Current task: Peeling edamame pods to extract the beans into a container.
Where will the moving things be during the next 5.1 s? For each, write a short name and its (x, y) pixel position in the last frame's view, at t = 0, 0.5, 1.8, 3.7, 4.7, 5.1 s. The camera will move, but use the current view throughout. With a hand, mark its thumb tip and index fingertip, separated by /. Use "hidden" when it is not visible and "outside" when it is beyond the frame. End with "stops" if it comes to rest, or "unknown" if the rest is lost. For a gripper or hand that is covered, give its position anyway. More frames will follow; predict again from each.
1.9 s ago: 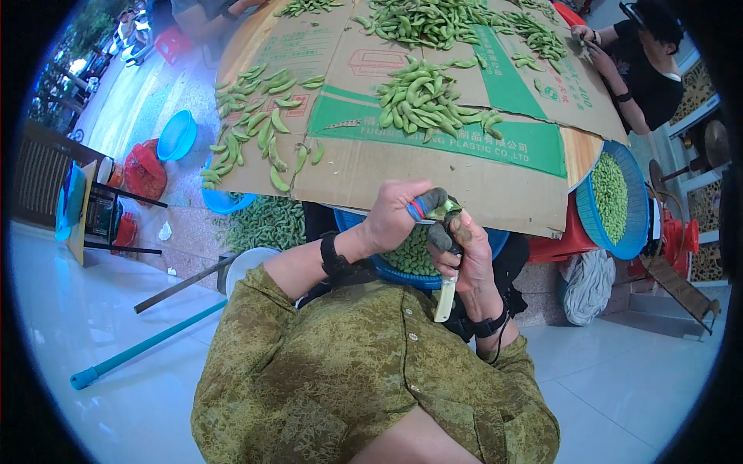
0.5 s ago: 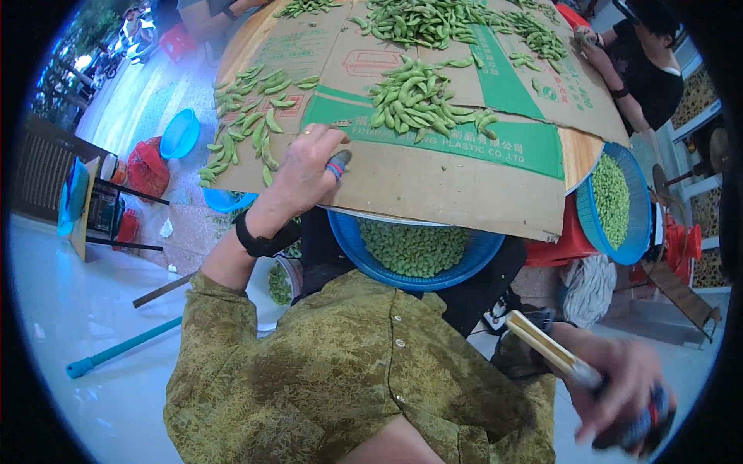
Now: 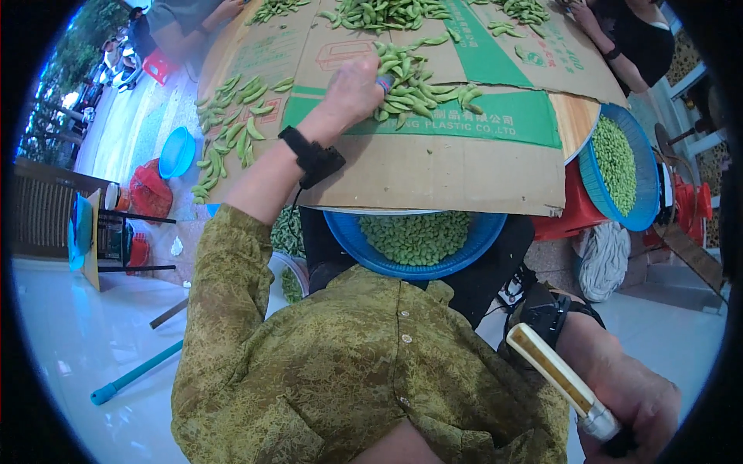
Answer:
small knife with cream handle: (567, 383) hidden (437, 276) (432, 271) hidden hidden
green edamame pod: hidden hidden (438, 172) (428, 191) (422, 234) (432, 231)
left hand: (382, 77)/(378, 68) (373, 82)/(372, 74) (416, 181)/(420, 184) (410, 198)/(420, 201) (406, 250)/(417, 236) (408, 254)/(423, 240)

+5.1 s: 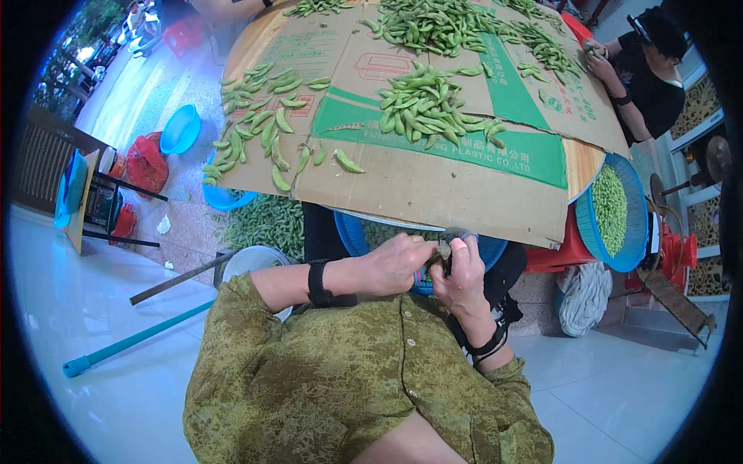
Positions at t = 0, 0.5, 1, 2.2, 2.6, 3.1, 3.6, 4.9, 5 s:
green edamame pod: (440, 249) (366, 164) (333, 137) stops
green edamame pod: hidden hidden hidden (453, 214) (449, 227) (450, 218) (452, 222) (442, 253) (441, 253)
left hand: (414, 268)/(430, 256) (346, 173)/(365, 150) (410, 130)/(405, 118) (432, 225)/(435, 224) (428, 224)/(429, 228) (417, 229)/(440, 214) (430, 230)/(438, 232) (419, 264)/(435, 252) (421, 265)/(437, 251)
right hand: (441, 262)/(450, 243) (447, 264)/(452, 251) (445, 255)/(451, 251) (460, 233)/(444, 208) (458, 240)/(438, 218) (461, 231)/(443, 209) (451, 233)/(451, 219) (460, 254)/(467, 247) (462, 254)/(468, 246)

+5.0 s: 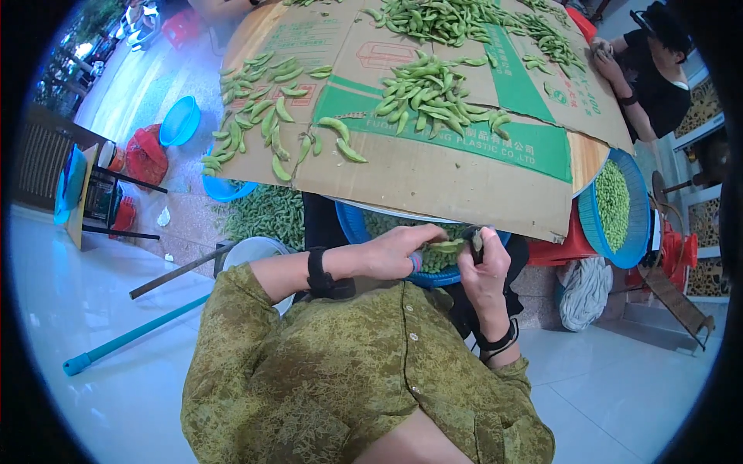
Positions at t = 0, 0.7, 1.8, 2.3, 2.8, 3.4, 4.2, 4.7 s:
green edamame pod: (446, 245) hidden (361, 156) (361, 156) (361, 156) (361, 156) hidden hidden
green edamame pod: hidden hidden (450, 219) (458, 234) (453, 238) (450, 239) hidden hidden
left hand: (424, 257)/(441, 243) (396, 126)/(394, 118) (438, 222)/(444, 216) (448, 224)/(452, 230) (442, 226)/(447, 230) (431, 237)/(434, 236) (356, 106)/(362, 95) (356, 113)/(362, 106)
right hand: (466, 247)/(473, 239) (440, 247)/(448, 238) (453, 238)/(451, 207) (459, 252)/(455, 225) (451, 242)/(459, 224) (455, 243)/(462, 230) (437, 250)/(450, 248) (442, 241)/(441, 223)

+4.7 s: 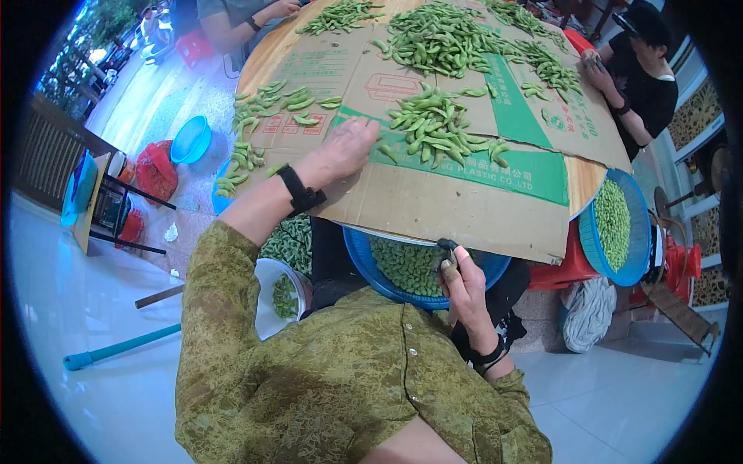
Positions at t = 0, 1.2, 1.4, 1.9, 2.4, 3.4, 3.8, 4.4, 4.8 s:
green edamame pod: hidden (444, 247) (440, 252) (381, 196) (330, 151) stops
green edamame pod: (389, 152) (389, 152) (389, 152) (389, 152) (408, 179) (451, 245) (450, 250) (443, 255) (402, 221)
left hand: (363, 143)/(369, 136) (429, 240)/(435, 241) (436, 242)/(442, 243) (380, 191)/(383, 180) (400, 158)/(394, 150) (438, 246)/(443, 241) (439, 237)/(445, 242) (431, 254)/(428, 264) (389, 220)/(390, 218)
right hand: (443, 265)/(443, 248) (442, 263)/(444, 235) (442, 264)/(444, 241) (446, 263)/(455, 259) (446, 262)/(444, 246) (449, 259)/(447, 232) (449, 258)/(451, 238) (445, 263)/(452, 248) (452, 272)/(457, 257)

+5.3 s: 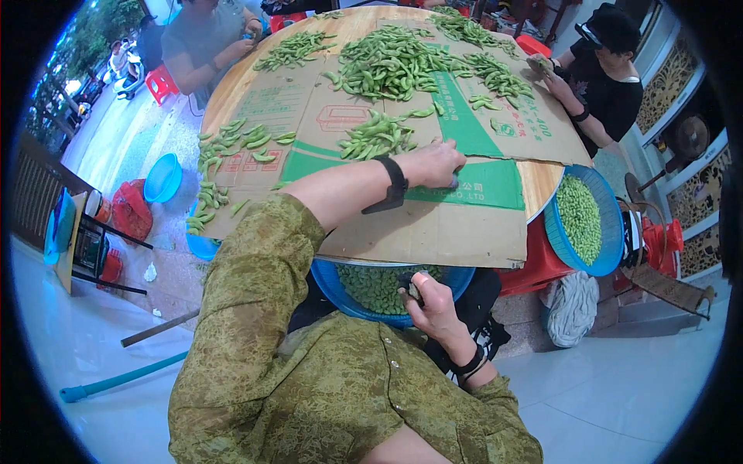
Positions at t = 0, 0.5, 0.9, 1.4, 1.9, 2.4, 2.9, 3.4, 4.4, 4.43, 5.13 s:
green edamame pod: (342, 232) (325, 220) (325, 220) (325, 220) (325, 220) (325, 220) (325, 220) hidden hidden hidden hidden
green edamame pod: hidden hidden (390, 214) (400, 247) (397, 251) (399, 263) hidden hidden (255, 197) stops
green edamame pod: hidden hidden hidden (321, 203) (321, 203) (321, 203) (321, 203) (321, 203) (393, 258) (394, 258) (400, 261)
left hand: (451, 176)/(457, 167) (372, 178)/(378, 171) (385, 216)/(386, 209) (392, 252)/(394, 242) (392, 257)/(391, 235) (392, 248)/(398, 236) (357, 251)/(366, 242) (280, 203)/(288, 192) (387, 262)/(391, 255) (388, 263)/(391, 256) (391, 262)/(394, 261)
right hand: (409, 295)/(412, 282) (407, 292)/(412, 281) (414, 266)/(407, 244) (408, 264)/(400, 241) (407, 269)/(399, 244) (404, 271)/(399, 249) (404, 279)/(412, 268) (392, 289)/(403, 281) (401, 275)/(396, 245) (401, 274)/(396, 244) (405, 276)/(399, 254)

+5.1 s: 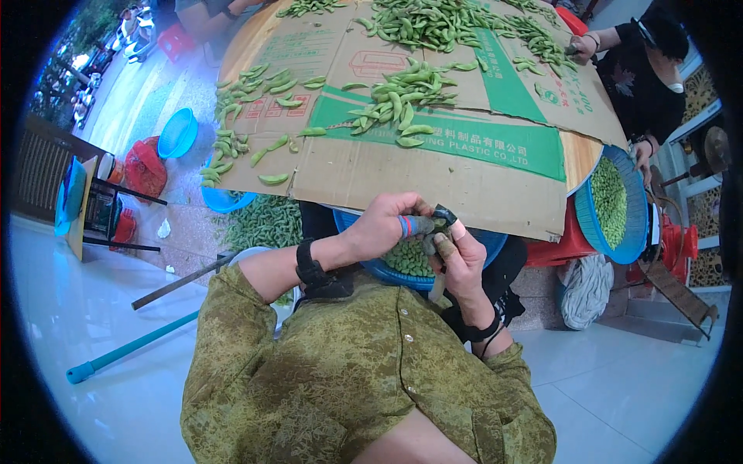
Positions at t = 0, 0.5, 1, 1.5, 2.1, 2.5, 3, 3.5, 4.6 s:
green edamame pod: (439, 223) (441, 228) hidden hidden (281, 134) stops
green edamame pod: hidden hidden hidden hidden hidden (415, 173) (441, 212) (435, 226) hidden
left hand: (426, 222)/(429, 221) (428, 223)/(431, 228) (274, 140)/(278, 133) (276, 133)/(280, 126) (368, 118)/(370, 109) (403, 176)/(406, 169) (424, 216)/(430, 211) (427, 212)/(435, 215) (352, 129)/(360, 122)
right hand: (439, 238)/(434, 213) (435, 238)/(441, 217) (431, 249)/(443, 245) (430, 248)/(442, 245) (430, 254)/(436, 248) (443, 226)/(437, 200) (442, 229)/(436, 199) (433, 234)/(438, 212) (431, 245)/(439, 238)

